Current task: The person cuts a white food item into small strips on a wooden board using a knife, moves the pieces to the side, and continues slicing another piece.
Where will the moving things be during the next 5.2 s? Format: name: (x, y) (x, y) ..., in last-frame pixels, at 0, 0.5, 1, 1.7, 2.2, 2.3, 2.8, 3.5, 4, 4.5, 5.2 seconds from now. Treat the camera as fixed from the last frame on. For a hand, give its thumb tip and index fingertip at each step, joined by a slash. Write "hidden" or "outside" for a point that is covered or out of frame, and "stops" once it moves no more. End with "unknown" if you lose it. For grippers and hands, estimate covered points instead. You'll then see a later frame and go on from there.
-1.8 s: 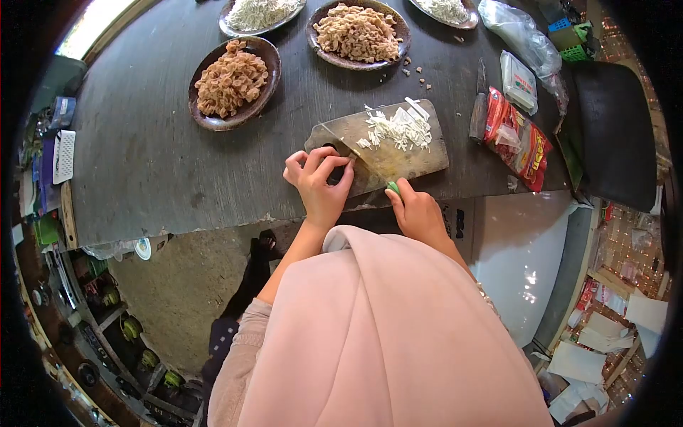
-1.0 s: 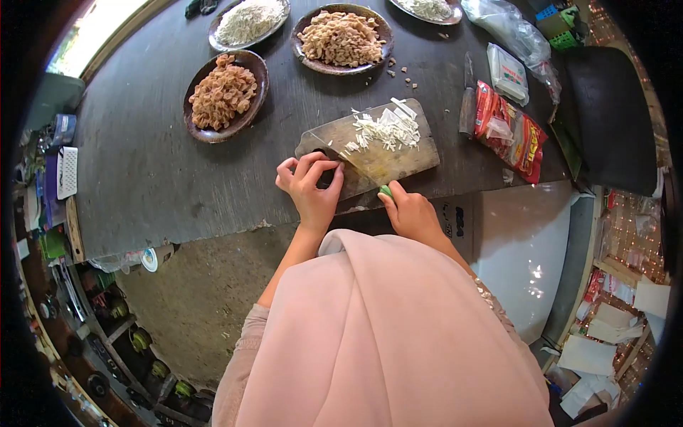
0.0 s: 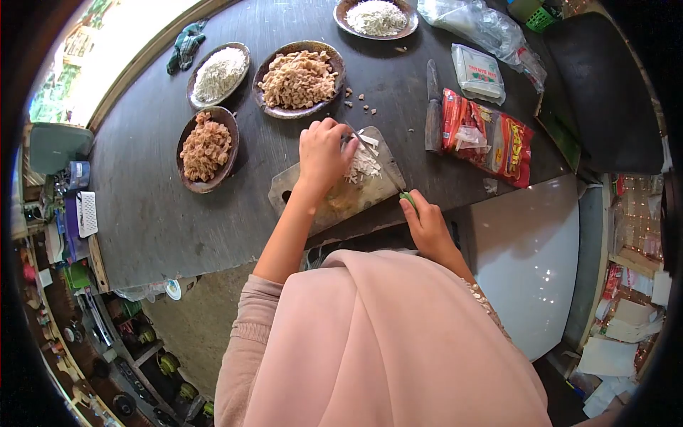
green-handled knife: (395, 183) (380, 180) (363, 186) (343, 202) (362, 187) (351, 197) (351, 205) (345, 204) (339, 204) (335, 197) (332, 196)
long white food strip: hidden (312, 178) (298, 208) (319, 200) (318, 199) (318, 200) (319, 199) (315, 203) stops
left hand: (354, 141)/(348, 131) (310, 187)/(304, 185) (292, 222)/(288, 223) (320, 211)/(314, 208) (322, 209)/(317, 202) (324, 208)/(318, 200) (323, 206)/(318, 203) (306, 217)/(297, 212) (307, 218)/(287, 207) stops
right hand: (402, 200)/(407, 206) (392, 195)/(402, 197) (383, 198)/(397, 195) (373, 223)/(347, 195) (389, 215)/(366, 185) (384, 221)/(358, 194) (379, 227)/(354, 204) (378, 233)/(348, 205) (371, 228)/(341, 205) (371, 221)/(338, 200) (367, 221)/(334, 199)

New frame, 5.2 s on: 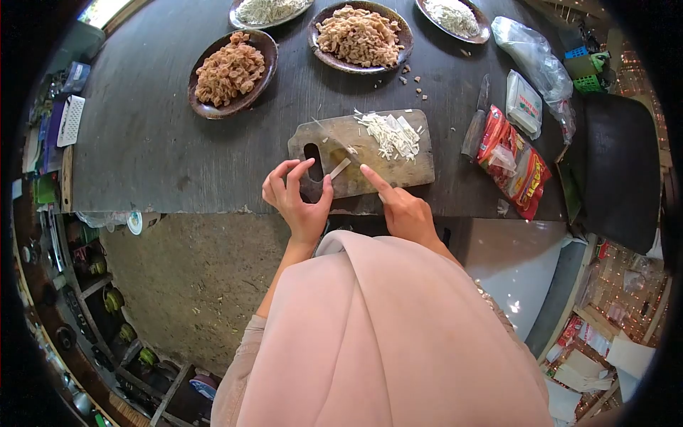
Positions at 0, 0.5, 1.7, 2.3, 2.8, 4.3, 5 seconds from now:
green-handled knife: (361, 164) (359, 174) (364, 170) (359, 177) (360, 177) (362, 184) (361, 184)
right hand: (386, 203)/(366, 169) (384, 209)/(365, 176) (384, 207)/(369, 174) (381, 211)/(364, 180) (382, 212)/(366, 181) (387, 218)/(367, 186) (386, 219)/(366, 189)

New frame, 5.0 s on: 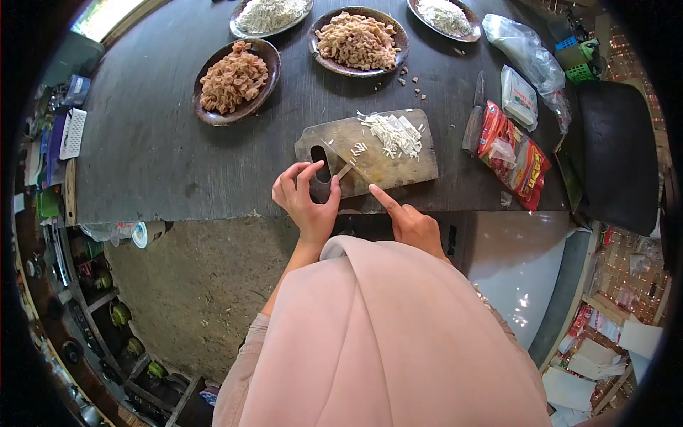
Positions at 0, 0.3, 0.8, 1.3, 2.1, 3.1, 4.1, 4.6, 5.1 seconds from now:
green-handled knife: (367, 183) (367, 183) (369, 177) (364, 186) (362, 184) (391, 163) (374, 165) (376, 188) (390, 180)
right hand: (394, 216)/(373, 186) (393, 215)/(374, 185) (391, 212)/(373, 180) (388, 218)/(371, 187) (387, 218)/(367, 188) (403, 200)/(396, 164) (376, 200)/(390, 160) (380, 213)/(388, 212) (398, 213)/(405, 199)

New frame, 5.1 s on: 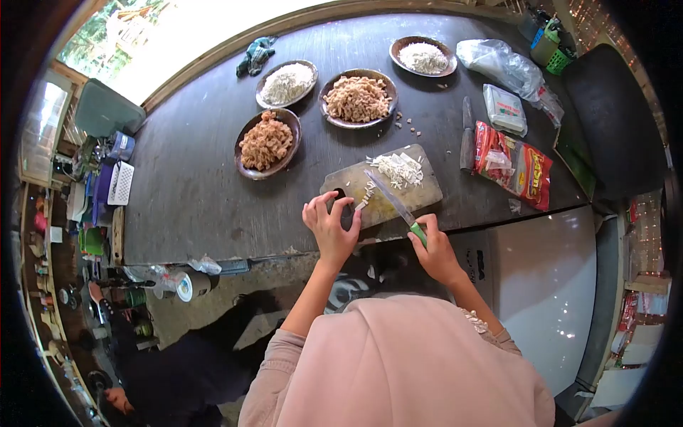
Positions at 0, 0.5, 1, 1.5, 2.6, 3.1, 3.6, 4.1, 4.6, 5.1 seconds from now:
green-handled knife: (400, 207) (379, 215) (378, 216) (379, 210) (375, 214) (372, 218) (367, 218) (366, 217) stops
left hand: (357, 214)/(350, 202) (357, 211)/(351, 209) (356, 211)/(353, 209) (356, 208)/(351, 204) (356, 208)/(338, 193) (357, 208)/(328, 186) stops
right hand: (411, 234)/(416, 222) (400, 242)/(385, 215) (402, 240)/(384, 214) (400, 238)/(385, 211) (395, 240)/(380, 213) (392, 246)/(377, 217) (386, 247)/(372, 218) (385, 245)/(371, 216) stops

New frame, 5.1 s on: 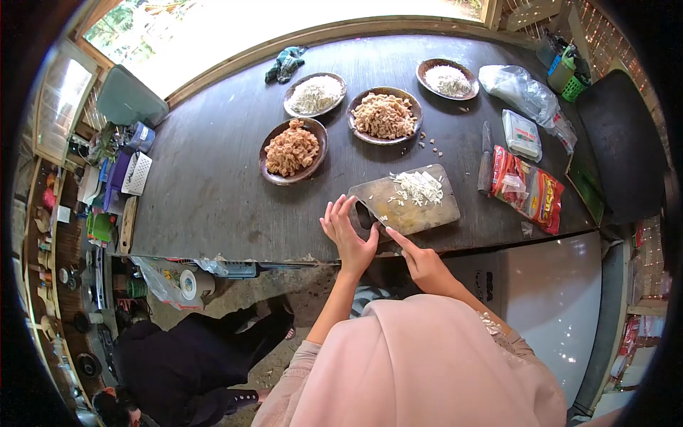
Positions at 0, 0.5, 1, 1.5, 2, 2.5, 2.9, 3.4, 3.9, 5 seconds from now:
green-handled knife: (384, 226) (385, 227) (383, 231) (383, 231) (381, 229) (385, 231) (384, 232) (385, 226) (436, 207) (454, 198)
right hand: (402, 254)/(390, 226) (402, 256)/(390, 227) (400, 257)/(387, 229) (400, 259)/(388, 229) (400, 257)/(387, 229) (402, 259)/(390, 231) (402, 259)/(389, 231) (405, 252)/(391, 224) (445, 240)/(439, 211) (462, 232)/(455, 205)

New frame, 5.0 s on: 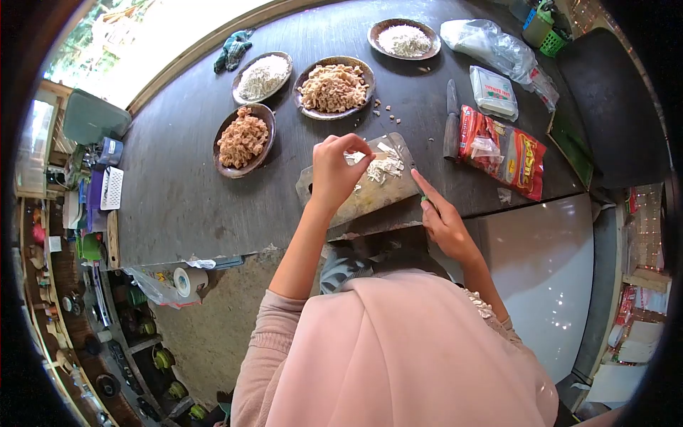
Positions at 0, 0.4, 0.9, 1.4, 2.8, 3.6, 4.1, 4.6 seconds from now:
green-handled knife: (412, 171) (352, 215) (381, 190) (367, 203) (364, 196) (359, 194) (355, 193) (352, 192)
flat white food strip: (357, 156) (298, 170) (340, 195) (337, 196) (346, 189) stops
left hand: (371, 156)/(365, 151) (289, 175)/(279, 170) (330, 199)/(323, 195) (342, 198)/(336, 193) (339, 200)/(345, 188) (339, 199)/(343, 191) stops
right hand: (423, 208)/(414, 178) (378, 241)/(359, 212) (393, 218)/(383, 188) (384, 232)/(371, 202) (386, 222)/(369, 194) (378, 222)/(363, 192) (375, 220)/(358, 191) (374, 220)/(357, 192)

